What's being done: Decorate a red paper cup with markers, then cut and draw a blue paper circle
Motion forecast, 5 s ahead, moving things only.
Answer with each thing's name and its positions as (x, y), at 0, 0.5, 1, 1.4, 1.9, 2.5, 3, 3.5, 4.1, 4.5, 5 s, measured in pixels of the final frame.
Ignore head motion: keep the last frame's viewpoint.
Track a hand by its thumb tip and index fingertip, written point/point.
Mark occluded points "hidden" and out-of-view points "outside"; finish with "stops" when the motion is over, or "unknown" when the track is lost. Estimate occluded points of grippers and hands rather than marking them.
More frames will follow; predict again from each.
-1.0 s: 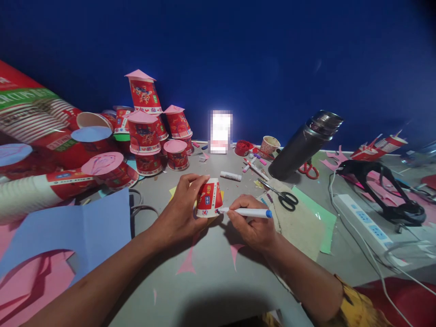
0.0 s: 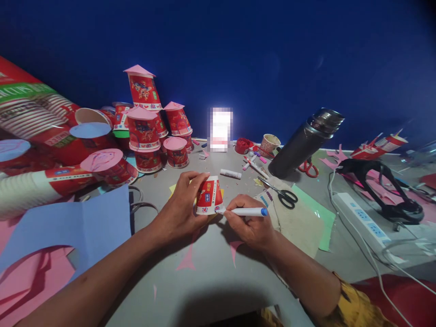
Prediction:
red patterned paper cup: (209, 196) (210, 195) (210, 195) (212, 192) (215, 189) (210, 193) (211, 195) stops
white marker with blue end: (242, 212) (245, 210) (244, 210) (254, 205) (244, 210) (252, 208) (245, 212) stops
left hand: (214, 210)/(211, 175) (213, 210)/(211, 175) (212, 210)/(212, 175) (201, 209)/(208, 174) (210, 210)/(208, 173) stops
right hand: (227, 211)/(228, 216) (229, 209)/(229, 214) (228, 209)/(228, 214) (239, 200)/(233, 198) (231, 204)/(230, 202) (236, 208)/(230, 206) (229, 212)/(228, 213) (229, 211)/(227, 215) (226, 214)/(225, 217) stops

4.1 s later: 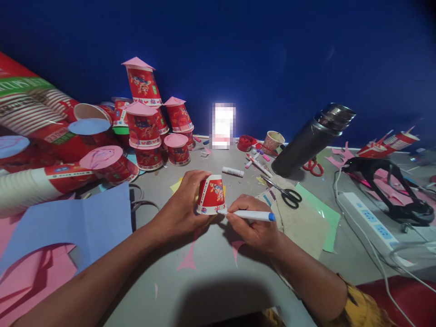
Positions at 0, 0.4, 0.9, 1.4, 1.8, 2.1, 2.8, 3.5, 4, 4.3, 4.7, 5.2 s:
right hand: (228, 214)/(227, 218) (228, 214)/(226, 217) (227, 214)/(226, 218) (229, 212)/(227, 215) (232, 209)/(231, 213) (232, 209)/(231, 213) (233, 208)/(232, 214) (234, 209)/(233, 214) (234, 208)/(233, 214) (234, 208)/(233, 213) (231, 211)/(230, 215) (230, 211)/(230, 215)

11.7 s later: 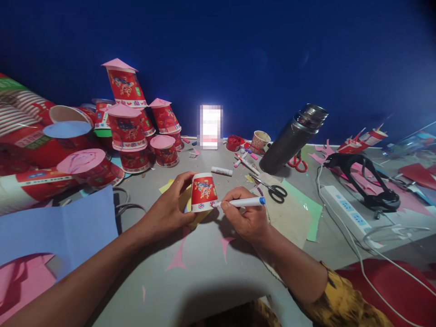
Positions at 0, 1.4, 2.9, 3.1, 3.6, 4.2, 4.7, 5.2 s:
white marker with blue end: (239, 203) (246, 198) (243, 201) (250, 198) (235, 207) (242, 204) (237, 205) (231, 210)
left hand: (196, 211)/(199, 177) (201, 209)/(199, 176) stops
right hand: (222, 203)/(222, 208) (230, 198)/(228, 204) (227, 200)/(226, 205) (231, 195)/(228, 190) (222, 201)/(221, 197) (227, 201)/(218, 194) (221, 203)/(220, 206) (217, 208)/(214, 211)

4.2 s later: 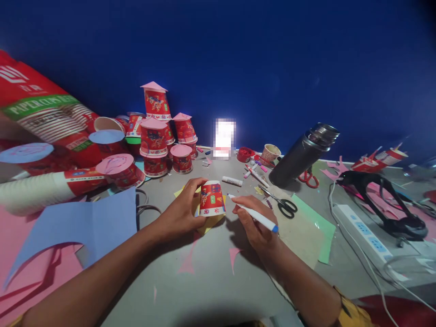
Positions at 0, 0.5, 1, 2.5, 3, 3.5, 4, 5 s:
white marker with blue end: (253, 213) (248, 214) (243, 219) (248, 213) stops
right hand: (239, 210)/(231, 203) (233, 211)/(231, 214) (229, 216)/(226, 218) (234, 209)/(232, 214) stops

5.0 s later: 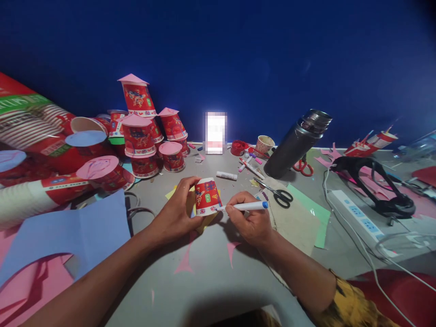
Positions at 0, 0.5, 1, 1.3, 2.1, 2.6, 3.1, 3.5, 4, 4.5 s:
left hand: (202, 215)/(201, 183) (209, 212)/(202, 182) (211, 212)/(203, 182) (209, 213)/(202, 183) (211, 213)/(204, 183) (212, 214)/(204, 183) (202, 209)/(199, 177) stops
right hand: (227, 206)/(227, 213) (228, 206)/(228, 212) (228, 206)/(228, 212) (228, 205)/(228, 212) (226, 207)/(225, 211) (228, 206)/(228, 211) (229, 202)/(228, 194) (230, 207)/(224, 207) (224, 211)/(222, 214) (228, 208)/(225, 211)

